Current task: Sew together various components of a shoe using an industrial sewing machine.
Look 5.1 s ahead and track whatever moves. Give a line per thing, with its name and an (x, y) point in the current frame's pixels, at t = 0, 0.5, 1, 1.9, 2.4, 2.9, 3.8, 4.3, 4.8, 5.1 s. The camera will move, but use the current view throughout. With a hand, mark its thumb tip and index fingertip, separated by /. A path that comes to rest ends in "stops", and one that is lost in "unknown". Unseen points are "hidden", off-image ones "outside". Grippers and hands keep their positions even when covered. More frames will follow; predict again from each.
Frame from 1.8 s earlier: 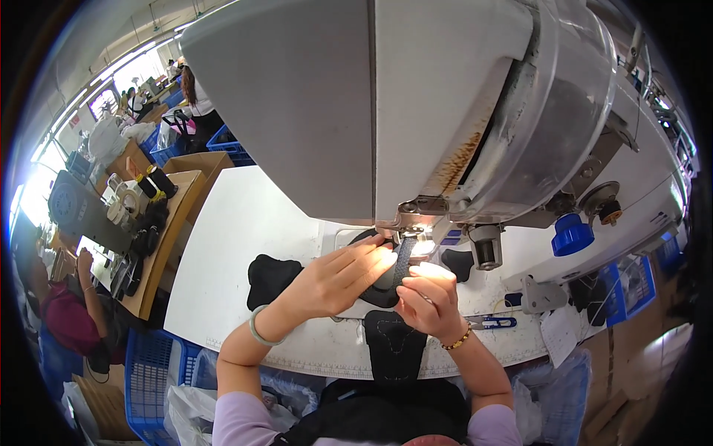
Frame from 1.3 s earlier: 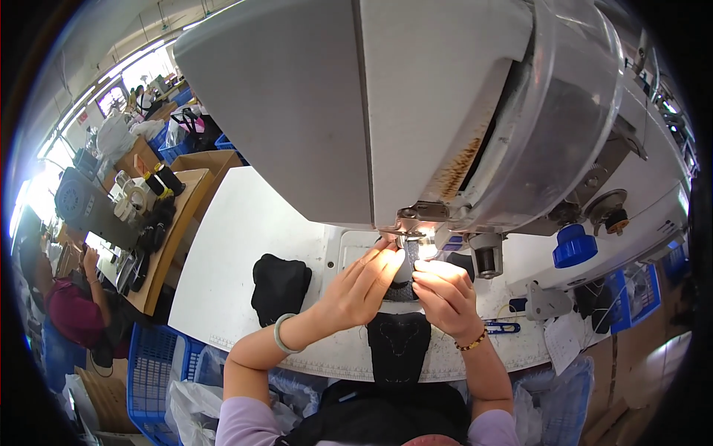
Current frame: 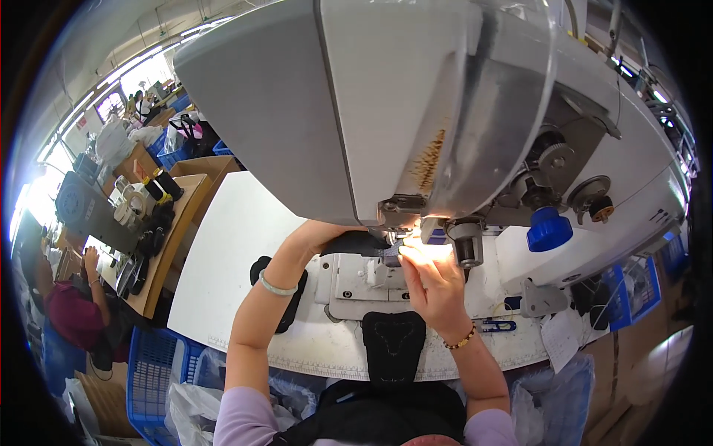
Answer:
black mesh shoe tongue: (365, 243) (372, 260) (382, 265) (396, 269) (390, 273) (385, 265) (275, 291) stops
black mesh shoe tongue: (393, 345) (393, 345) (393, 345) (393, 345) (393, 345) (393, 345) (393, 345) (399, 348) (389, 339) (389, 310)
small black three-lobed patch: (453, 266) (453, 266) (453, 266) (453, 266) (453, 266) (453, 266) (453, 266) (453, 284) (401, 336) (400, 305)
left hand: (370, 220)/(372, 213) (371, 240)/(382, 236) (375, 258)/(382, 257) (396, 264)/(396, 263) (372, 245)/(385, 245) (360, 231)/(368, 231) (316, 302)/(302, 282) (386, 334)/(384, 312) (386, 321)/(382, 314) (394, 305)/(400, 291)
right hand: (406, 265)/(406, 253) (389, 280)/(379, 263) (408, 286)/(397, 276) (439, 274)/(436, 267) (427, 276)/(412, 266) (493, 238)/(494, 227) (459, 267)/(463, 253) (448, 284)/(455, 273) (399, 341)/(406, 333) (406, 310)/(420, 296)

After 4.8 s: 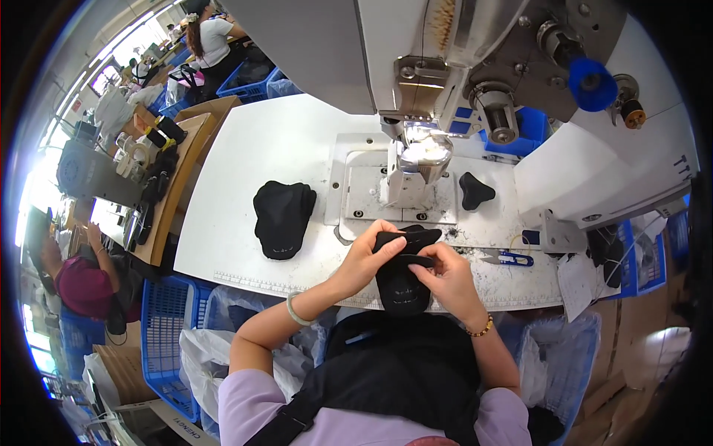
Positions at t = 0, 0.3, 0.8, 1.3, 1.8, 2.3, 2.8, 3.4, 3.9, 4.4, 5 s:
black mesh shoe tongue: (404, 259) (406, 218) (403, 203) (400, 202) (394, 183) (404, 174) (405, 173) (396, 168) stops
small black three-lobed patch: (416, 260) (418, 217) (409, 189) (404, 191) (393, 169) (398, 161) (383, 154) hidden hidden (388, 160) (384, 169)
left hand: (400, 244)/(396, 236) (410, 221)/(416, 208) (405, 199)/(415, 200) (399, 189)/(410, 191) (377, 159)/(388, 162) (387, 148)/(400, 150) (394, 160)/(397, 157) (387, 144)/(394, 138) (381, 145)/(389, 142) (376, 153)/(391, 154) (375, 163)/(388, 171)
right hand: (414, 268)/(421, 259) (422, 228)/(438, 213) (424, 195)/(445, 190) (441, 216)/(437, 210) (413, 201)/(402, 175) (415, 197)/(412, 162) (426, 207)/(417, 183) (435, 198)/(412, 172) (445, 193)/(425, 176) (458, 197)/(462, 169) (457, 162)/(450, 161)

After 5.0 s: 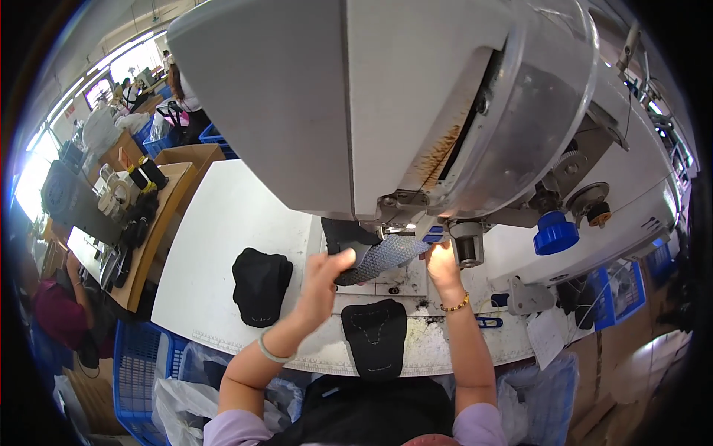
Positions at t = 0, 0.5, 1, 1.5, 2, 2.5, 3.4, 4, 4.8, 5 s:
small black three-lobed patch: (356, 250) (364, 259) (377, 259) (379, 256) (386, 255) (386, 251) (377, 236) (384, 246) (360, 267) (369, 268)
left hand: (348, 247)/(360, 253) (357, 241)/(363, 234) (358, 250)/(367, 252) (343, 271)/(361, 256) (369, 280)/(382, 264) (360, 263)/(376, 247) (355, 247)/(364, 238) (351, 259)/(368, 245) (337, 271)/(369, 252) (342, 277)/(370, 254)
right hand: (425, 234)/(419, 233) (428, 251)/(439, 242) (399, 280)/(399, 273) (409, 271)/(397, 267) (404, 276)/(401, 269) (400, 271)/(392, 263) (395, 258)/(397, 244) (391, 267)/(390, 257) (389, 274)/(391, 266) (378, 290)/(378, 283)

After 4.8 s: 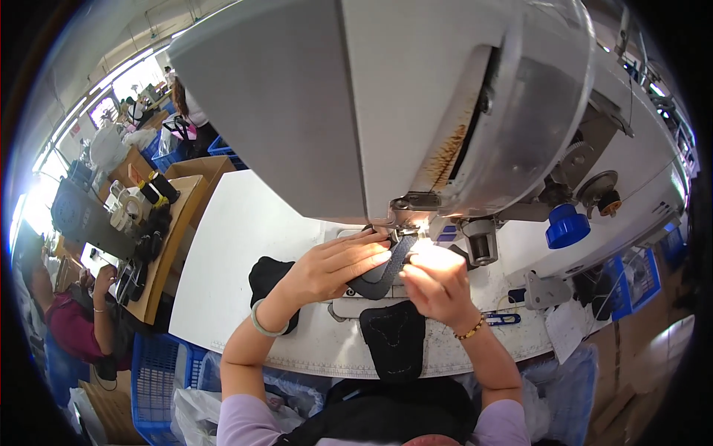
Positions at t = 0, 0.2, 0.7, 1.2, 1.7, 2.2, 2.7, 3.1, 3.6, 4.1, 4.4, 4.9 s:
black mesh shoe tongue: (381, 265) (385, 266) (396, 270) (393, 259) (391, 248) (369, 258) (374, 263) (382, 265) (397, 271) (400, 267) (388, 265) (392, 261)
small black three-lobed patch: (378, 269) (387, 270) (399, 265) (396, 251) (394, 248) (380, 242) (380, 249) (382, 257) (385, 262) (381, 248) (381, 239) (383, 238)
left hand: (354, 274)/(386, 253) (359, 280)/(386, 256) (376, 275)/(392, 252) (374, 260)/(386, 244) (365, 251)/(377, 238) (371, 233)/(380, 221) (371, 244)/(376, 244) (375, 249)/(379, 242) (397, 264)/(396, 253) (394, 251)/(390, 240) (374, 238)/(385, 235) (368, 228)/(378, 225)
right hand: (407, 275)/(408, 267) (396, 291)/(396, 284) (414, 284)/(410, 280) (414, 274)/(405, 265) (410, 269)/(403, 256) (399, 274)/(397, 262) (400, 279)/(386, 271) (410, 280)/(398, 272) (431, 271)/(425, 260) (437, 267)/(426, 253) (425, 274)/(410, 264) (469, 240)/(474, 225)

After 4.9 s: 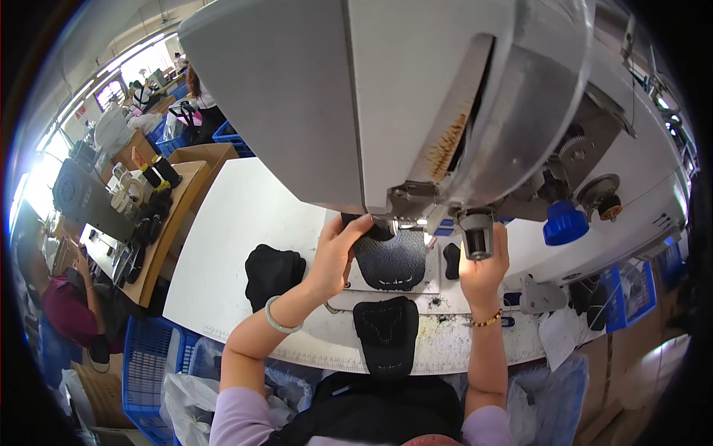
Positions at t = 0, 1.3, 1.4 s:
black mesh shoe tongue: (389, 253) (354, 302) (364, 282)
left hand: (367, 218)/(377, 217) (343, 297)/(345, 280) (323, 275)/(335, 259)
right hand: (468, 238)/(474, 223) (395, 298)/(404, 297) (366, 331)/(369, 325)

